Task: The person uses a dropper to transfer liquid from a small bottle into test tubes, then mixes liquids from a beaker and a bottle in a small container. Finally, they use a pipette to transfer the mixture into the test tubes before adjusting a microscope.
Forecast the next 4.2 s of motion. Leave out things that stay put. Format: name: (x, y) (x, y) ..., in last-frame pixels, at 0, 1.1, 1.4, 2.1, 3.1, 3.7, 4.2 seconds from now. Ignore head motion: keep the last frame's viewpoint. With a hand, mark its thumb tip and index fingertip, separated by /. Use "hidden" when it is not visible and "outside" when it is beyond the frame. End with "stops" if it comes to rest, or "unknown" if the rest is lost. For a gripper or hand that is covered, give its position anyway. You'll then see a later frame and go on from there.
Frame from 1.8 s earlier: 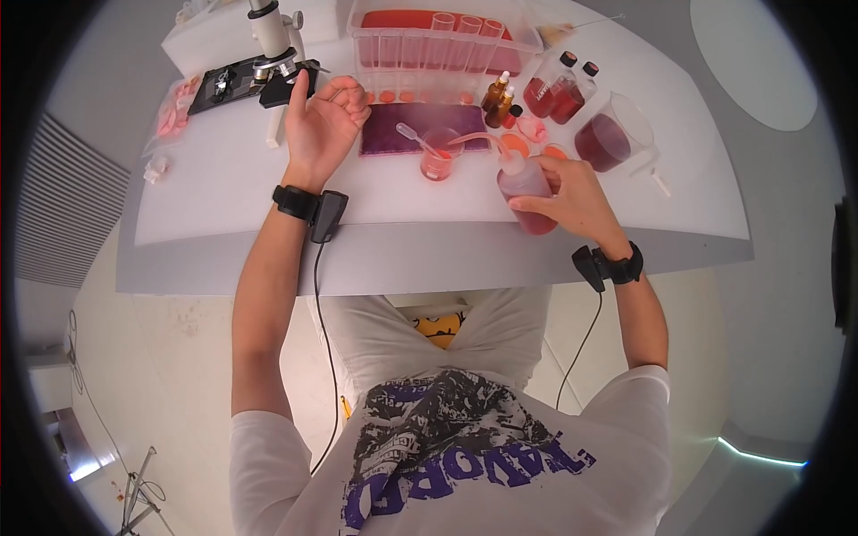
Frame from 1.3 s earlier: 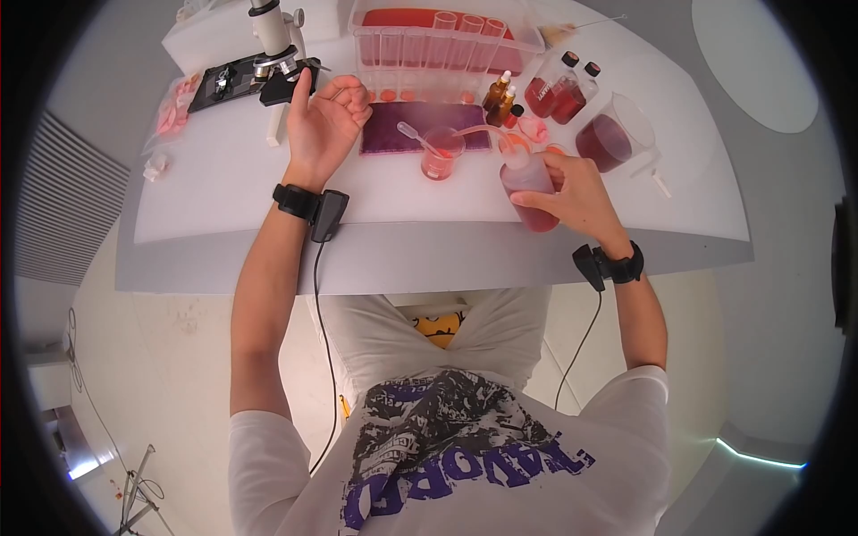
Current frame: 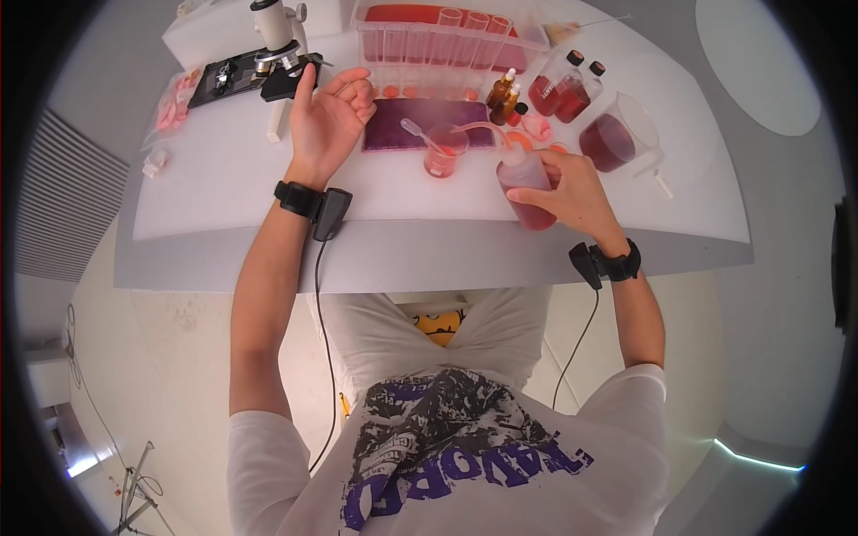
plastic wash bottle with red liquid: (527, 186) (526, 188) (525, 190) (522, 189) (532, 187) (527, 188) (557, 144)
right hand: (515, 194)/(519, 162) (515, 196)/(520, 165) (514, 197)/(521, 170) (513, 197)/(521, 166) (522, 203)/(528, 160) (517, 197)/(523, 164) (545, 154)/(556, 115)

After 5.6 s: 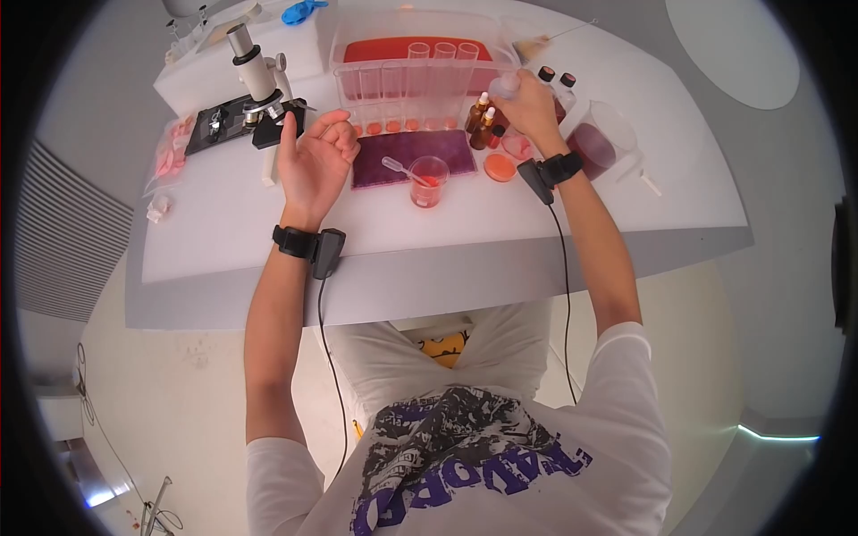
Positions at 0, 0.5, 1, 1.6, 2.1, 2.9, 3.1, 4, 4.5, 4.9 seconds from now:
small clear beaker: (428, 182) (428, 182) (425, 183) (380, 125) (332, 103) (334, 115) (338, 119) (336, 120) (328, 114) (327, 115)
clear plastic pipette: (406, 173) (406, 173) (419, 164) (397, 99) (344, 71) (377, 27) (366, 34) (361, 32) (338, 84) (355, 59)
left hand: (288, 114)/(345, 112) (385, 177)/(401, 151) (432, 201)/(436, 174) (393, 146)/(386, 116) (347, 112)/(321, 89) (344, 122)/(318, 103) (348, 127)/(323, 108) (348, 127)/(321, 107) (341, 123)/(310, 99) (339, 121)/(308, 101)
right hand: (489, 97)/(511, 77) (422, 158)/(417, 134) (417, 163)/(421, 151) (403, 74)/(409, 72) (340, 45)/(354, 47) outside/(397, 3) (375, 4)/(381, 10) (363, 7)/(375, 5) (331, 59)/(344, 55) (365, 14)/(372, 24)

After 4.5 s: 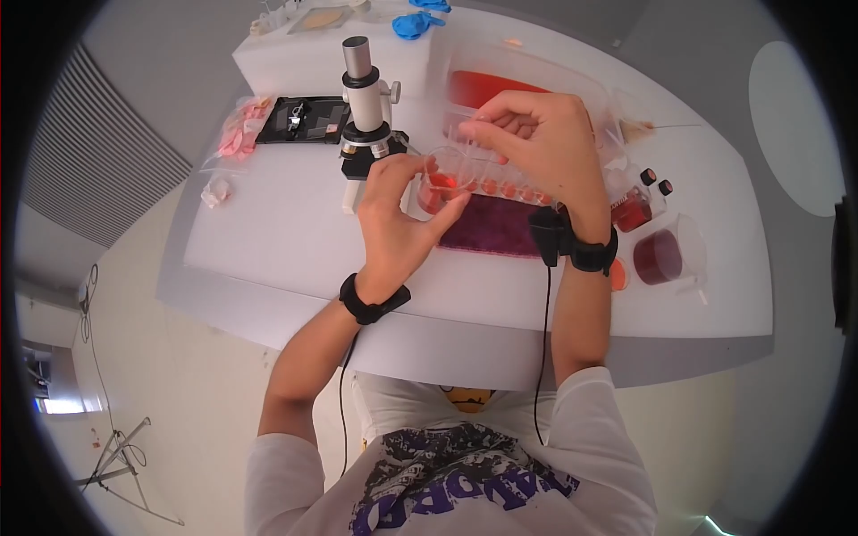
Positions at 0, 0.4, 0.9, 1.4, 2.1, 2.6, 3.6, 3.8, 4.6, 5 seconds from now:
clear plastic pipette: (464, 151) (487, 127) (510, 96) (517, 95) (493, 124) (504, 96) (455, 151) (485, 132) (506, 101) (484, 140)
right hand: (469, 128)/(480, 124) (518, 86)/(519, 95) (538, 72)/(535, 79) (539, 71)/(541, 75) (524, 83)/(524, 93) (528, 75)/(528, 79) (470, 134)/(479, 129) (511, 99)/(512, 106) (532, 79)/(533, 85) (521, 104)/(524, 98)

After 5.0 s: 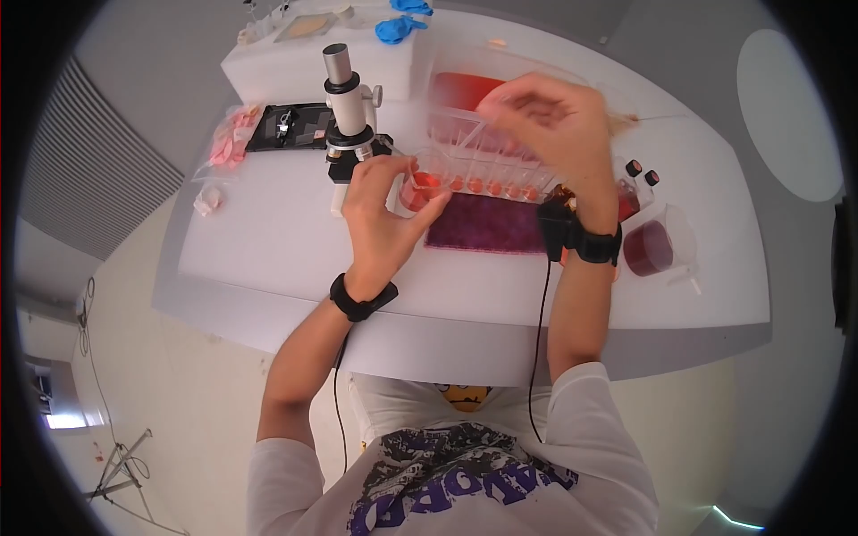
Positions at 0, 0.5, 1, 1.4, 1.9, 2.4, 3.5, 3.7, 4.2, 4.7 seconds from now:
clear plastic pipette: (464, 138) (473, 127) (489, 96) (481, 100) (479, 100) (493, 111) (493, 95) (489, 96) (484, 100) (470, 141)
right hand: (494, 100)/(498, 94) (501, 87)/(501, 98) (516, 78)/(514, 83) (498, 79)/(505, 84) (489, 80)/(498, 81) (519, 76)/(523, 75) (528, 75)/(524, 83) (515, 76)/(515, 82) (501, 75)/(506, 82) (498, 99)/(498, 95)

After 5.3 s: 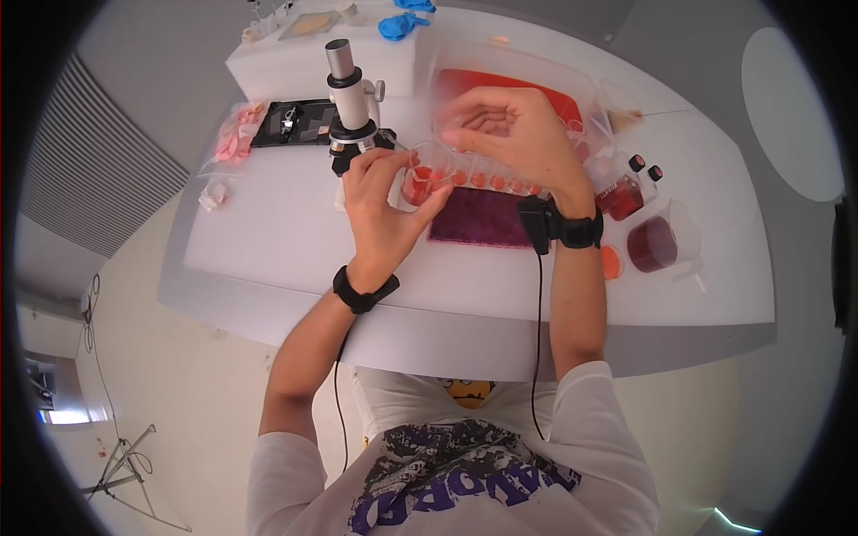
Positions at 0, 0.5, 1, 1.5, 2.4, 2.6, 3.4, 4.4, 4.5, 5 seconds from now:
clear plastic pipette: (441, 157) (475, 102) (487, 89) (486, 85) (494, 91) (491, 89) (464, 129) (496, 88) stops
right hand: (452, 132)/(446, 120) (508, 80)/(498, 77) (514, 73)/(513, 68) (518, 63)/(520, 59) (534, 74)/(526, 75) (530, 73)/(526, 70) (487, 103)/(492, 95) (530, 72)/(525, 74) (522, 76)/(519, 78) (516, 73)/(516, 69)

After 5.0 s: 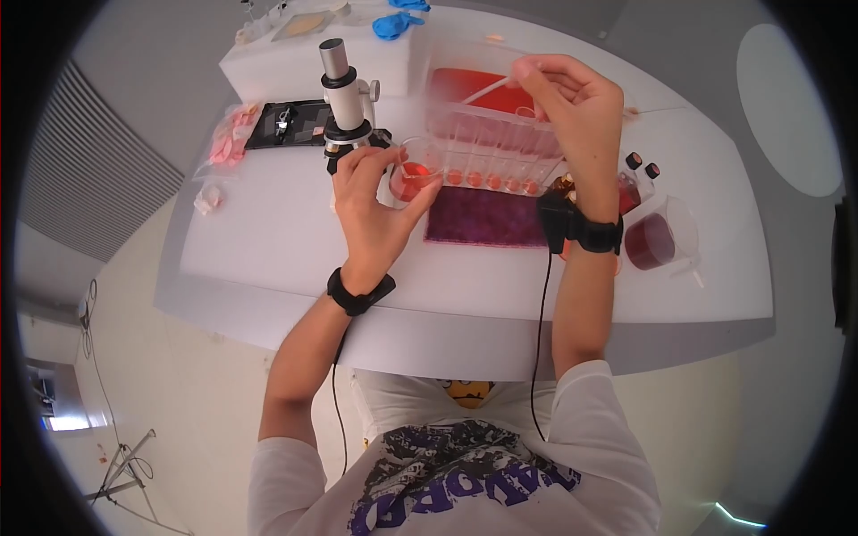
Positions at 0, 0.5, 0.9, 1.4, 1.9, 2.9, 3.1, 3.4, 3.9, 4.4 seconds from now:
clear plastic pipette: (491, 87) (457, 124) (496, 92) (488, 92) (437, 146) (490, 92) (489, 84) (443, 148) (477, 114) (488, 93)
right hand: (513, 71)/(512, 68) (480, 99)/(481, 100) (532, 75)/(522, 82) (513, 80)/(512, 81) (456, 126)/(461, 120) (517, 79)/(514, 82) (525, 70)/(526, 70) (463, 124)/(469, 118) (510, 83)/(506, 91) (514, 78)/(515, 77)

